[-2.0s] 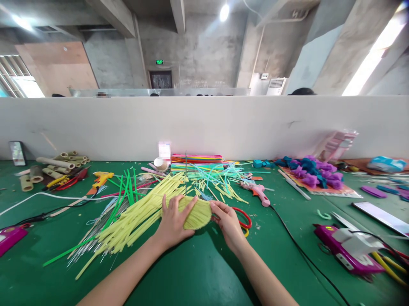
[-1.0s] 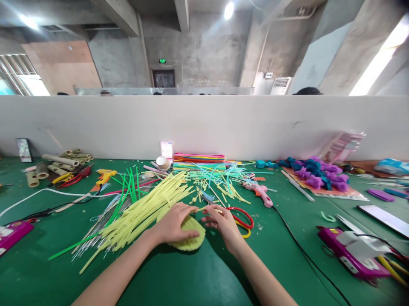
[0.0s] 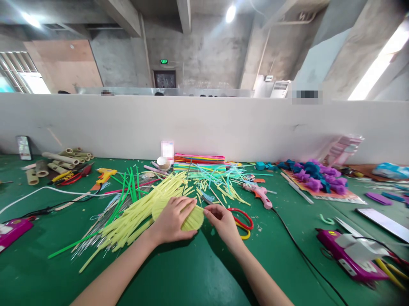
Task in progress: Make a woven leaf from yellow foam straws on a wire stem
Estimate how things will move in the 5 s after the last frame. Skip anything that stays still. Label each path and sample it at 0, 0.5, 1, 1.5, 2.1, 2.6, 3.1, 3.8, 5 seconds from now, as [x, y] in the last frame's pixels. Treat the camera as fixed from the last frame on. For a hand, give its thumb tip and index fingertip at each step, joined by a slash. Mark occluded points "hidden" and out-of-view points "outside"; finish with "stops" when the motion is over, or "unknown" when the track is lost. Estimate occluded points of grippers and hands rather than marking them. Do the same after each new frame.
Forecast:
yellow woven leaf on a wire stem: [181, 214] [180, 215] [183, 217] [182, 216] [182, 216] [183, 217] [182, 216] [183, 217] [189, 221]
left hand: [197, 232]/[199, 202] [197, 232]/[200, 202] [195, 235]/[202, 203] [197, 234]/[203, 204] [200, 231]/[203, 204] [201, 234]/[204, 206] [200, 231]/[203, 205] [201, 232]/[204, 207] [187, 204]/[187, 196]

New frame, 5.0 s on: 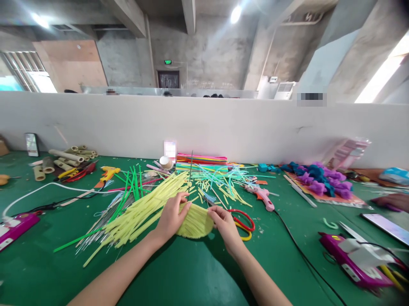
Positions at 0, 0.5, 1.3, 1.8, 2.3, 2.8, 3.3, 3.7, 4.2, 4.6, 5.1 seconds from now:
yellow woven leaf on a wire stem: [191, 220] [190, 222] [198, 221] [196, 223] [185, 236] [196, 241] [199, 227] [195, 227] [196, 232] [197, 231] [199, 226]
left hand: [189, 203]/[189, 196] [191, 206]/[192, 198] [181, 197]/[183, 187] [186, 195]/[186, 199] [180, 193]/[181, 200] [188, 200]/[187, 204] [183, 194]/[183, 198] [183, 193]/[183, 198] [188, 197]/[187, 201] [186, 197]/[187, 202] [187, 201]/[184, 208]
right hand: [206, 209]/[207, 215] [203, 212]/[205, 219] [209, 206]/[208, 207] [204, 210]/[204, 207] [213, 208]/[195, 212] unknown

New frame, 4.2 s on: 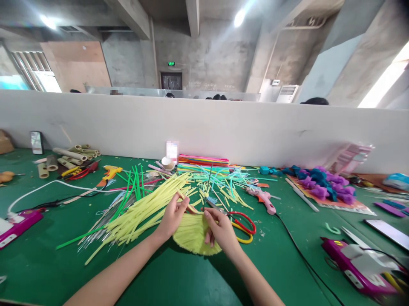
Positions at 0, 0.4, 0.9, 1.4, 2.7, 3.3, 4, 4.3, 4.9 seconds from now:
yellow woven leaf on a wire stem: [197, 233] [198, 232] [200, 227] [203, 226] [201, 231] [202, 229] [207, 222] [206, 223] [210, 219]
left hand: [189, 198]/[188, 202] [188, 197]/[189, 202] [189, 202]/[185, 208] [188, 203]/[188, 207] [198, 213]/[193, 216] [196, 212]/[194, 216] [187, 206]/[195, 205] [188, 205]/[191, 207] [195, 216]/[204, 213]
right hand: [203, 211]/[201, 211] [204, 210]/[205, 211] [208, 208]/[209, 210] [211, 205]/[213, 209] [205, 210]/[208, 210] [208, 208]/[211, 210] [216, 204]/[219, 206] [215, 205]/[217, 206] [214, 208]/[214, 207]

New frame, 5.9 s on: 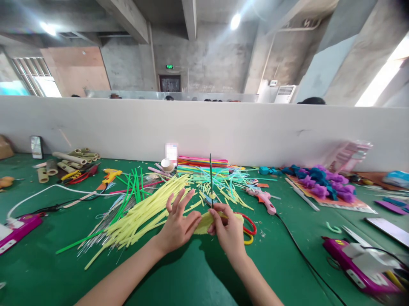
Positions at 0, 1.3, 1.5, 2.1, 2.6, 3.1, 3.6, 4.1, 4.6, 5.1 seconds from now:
yellow woven leaf on a wire stem: [210, 224] [209, 221] [209, 220] [209, 220] [213, 220] [213, 221] [214, 220] [217, 239] [215, 246] [214, 249]
left hand: [197, 218]/[199, 218] [191, 210]/[191, 217] [193, 210]/[191, 216] [193, 210]/[189, 216] [193, 210]/[190, 215] [192, 207]/[191, 212] [194, 207]/[193, 210] [199, 212]/[198, 214] [200, 217]/[200, 220] [199, 211]/[198, 217]
right hand: [211, 209]/[212, 209] [217, 205]/[220, 206] [217, 205]/[220, 206] [217, 205]/[222, 200] [213, 212]/[209, 210] [212, 212]/[210, 212] [214, 211]/[210, 209] [209, 213]/[203, 209] [201, 214]/[195, 214] [212, 214]/[205, 204]

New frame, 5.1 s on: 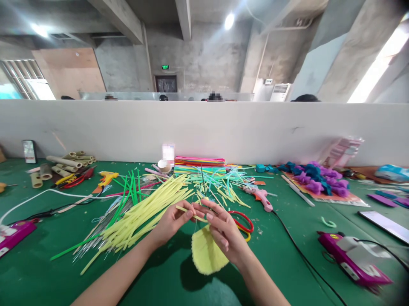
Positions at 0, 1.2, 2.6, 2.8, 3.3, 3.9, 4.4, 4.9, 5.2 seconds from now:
yellow woven leaf on a wire stem: [211, 248] [209, 225] [208, 220] [212, 223] [218, 227] [219, 227] [217, 227] [213, 229] [211, 228]
left hand: [195, 211]/[195, 217] [193, 209]/[194, 211] [192, 209]/[192, 213] [194, 214]/[194, 219] [194, 219]/[196, 222] [196, 218]/[197, 220] [196, 217]/[196, 222] [194, 220]/[194, 224] [193, 226]/[193, 229]
right hand: [208, 213]/[201, 204] [220, 202]/[221, 202] [220, 207]/[223, 199] [213, 214]/[212, 208] [202, 219]/[197, 216] [203, 217]/[199, 218] [199, 218]/[198, 219] [196, 223]/[197, 226] [196, 226]/[196, 231]

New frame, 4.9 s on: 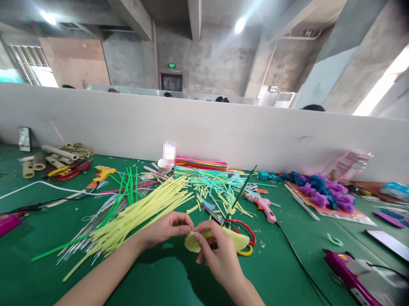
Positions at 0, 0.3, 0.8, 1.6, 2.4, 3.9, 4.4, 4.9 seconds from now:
yellow woven leaf on a wire stem: [215, 241] [213, 239] [217, 236] [214, 237] [224, 227] [215, 224] [187, 240] [168, 246]
right hand: [196, 232]/[197, 236] [195, 236]/[195, 242] [198, 232]/[196, 235] [204, 225]/[202, 226] [218, 212]/[214, 204] [204, 224]/[198, 220] [220, 227]/[213, 222] [226, 238]/[231, 245]

